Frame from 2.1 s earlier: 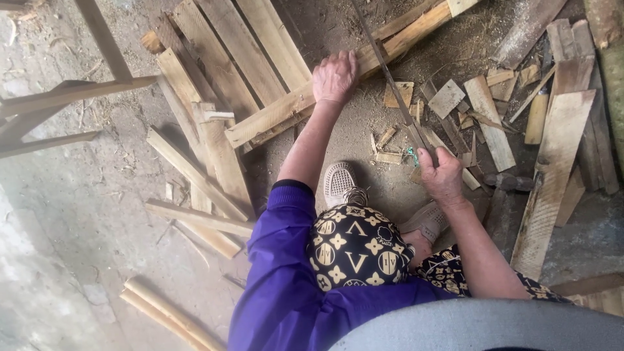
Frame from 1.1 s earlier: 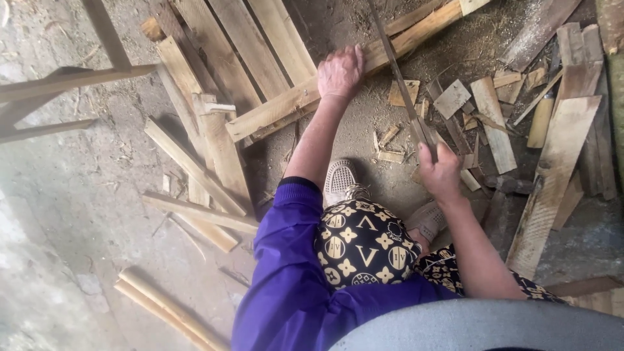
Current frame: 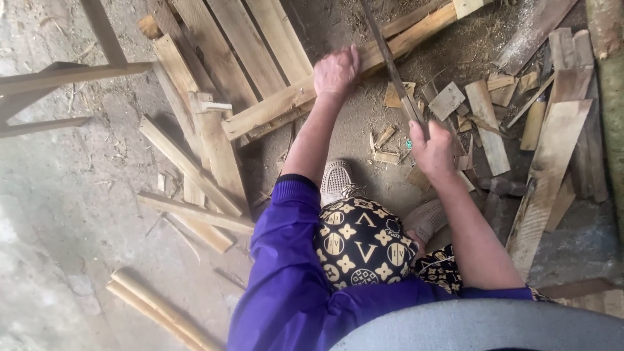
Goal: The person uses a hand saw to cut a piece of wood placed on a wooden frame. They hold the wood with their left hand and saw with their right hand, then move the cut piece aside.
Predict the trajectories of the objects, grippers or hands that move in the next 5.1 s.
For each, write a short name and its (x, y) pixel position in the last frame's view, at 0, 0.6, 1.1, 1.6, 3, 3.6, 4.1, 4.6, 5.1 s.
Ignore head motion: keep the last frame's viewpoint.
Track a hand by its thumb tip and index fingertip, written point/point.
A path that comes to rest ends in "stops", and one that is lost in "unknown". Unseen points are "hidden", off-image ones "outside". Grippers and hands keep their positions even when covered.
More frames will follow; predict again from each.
hand saw with wooden handle: (387, 57) (395, 72) (396, 82) (396, 84) (401, 114) (396, 105) (397, 105) (395, 97) (396, 91)
right hand: (418, 123)/(419, 140) (421, 139)/(420, 155) (420, 145)/(418, 160) (423, 147)/(420, 164) (428, 179)/(437, 196) (418, 161)/(415, 176) (419, 166)/(420, 182) (420, 160)/(419, 174) (421, 157)/(420, 171)

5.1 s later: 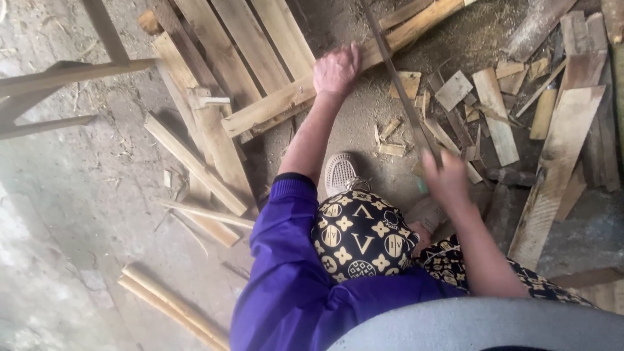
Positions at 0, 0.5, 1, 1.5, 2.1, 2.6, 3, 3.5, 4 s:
hand saw with wooden handle: (400, 86) (401, 91) (404, 94) (404, 97) (389, 57) (388, 59) (410, 114) stops
right hand: (426, 152)/(425, 166) (426, 156)/(427, 166) (426, 158)/(433, 176) (429, 164)/(432, 181) (421, 129)/(422, 146) (421, 132)/(423, 150) (433, 173)/(438, 191) stops

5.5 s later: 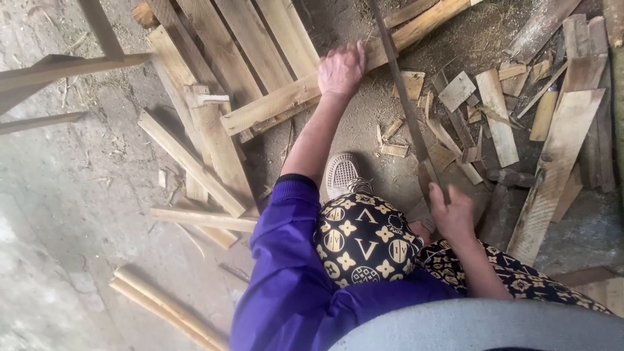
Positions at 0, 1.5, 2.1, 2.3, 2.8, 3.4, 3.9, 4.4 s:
hand saw with wooden handle: (410, 118) (411, 122) (410, 118) (392, 49) stops
right hand: (435, 180)/(435, 199) (429, 185)/(433, 203) (431, 178)/(439, 182) (416, 120)/(422, 139) (415, 119)/(417, 138) (412, 117)/(409, 132) (411, 118)/(409, 137) (414, 120)/(413, 138)

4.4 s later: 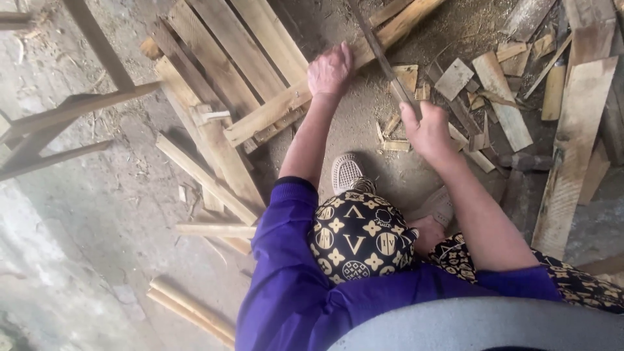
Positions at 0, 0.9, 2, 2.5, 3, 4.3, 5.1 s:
hand saw with wooden handle: (375, 45) (402, 103) (380, 61) (383, 72) (385, 80) (399, 89) (447, 79)
right hand: (409, 111)/(411, 130) (430, 162)/(436, 180) (400, 127)/(403, 135) (405, 143)/(409, 151) (410, 151)/(420, 144) (429, 158)/(434, 174) (461, 161)/(465, 179)

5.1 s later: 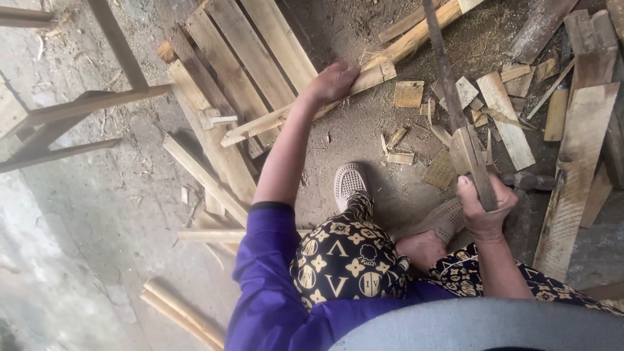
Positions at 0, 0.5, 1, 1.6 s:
hand saw with wooden handle: (451, 98) (436, 97) (407, 99) (425, 92)
narrow pale wooden plank: (309, 103) (307, 97) (267, 84) (313, 98)
left hand: (360, 65)/(351, 84) (348, 50)/(344, 78) (296, 34)/(299, 59) (360, 56)/(350, 68)
right hand: (463, 177)/(466, 195) (454, 177)/(459, 192) (432, 177)/(438, 192) (444, 178)/(450, 190)

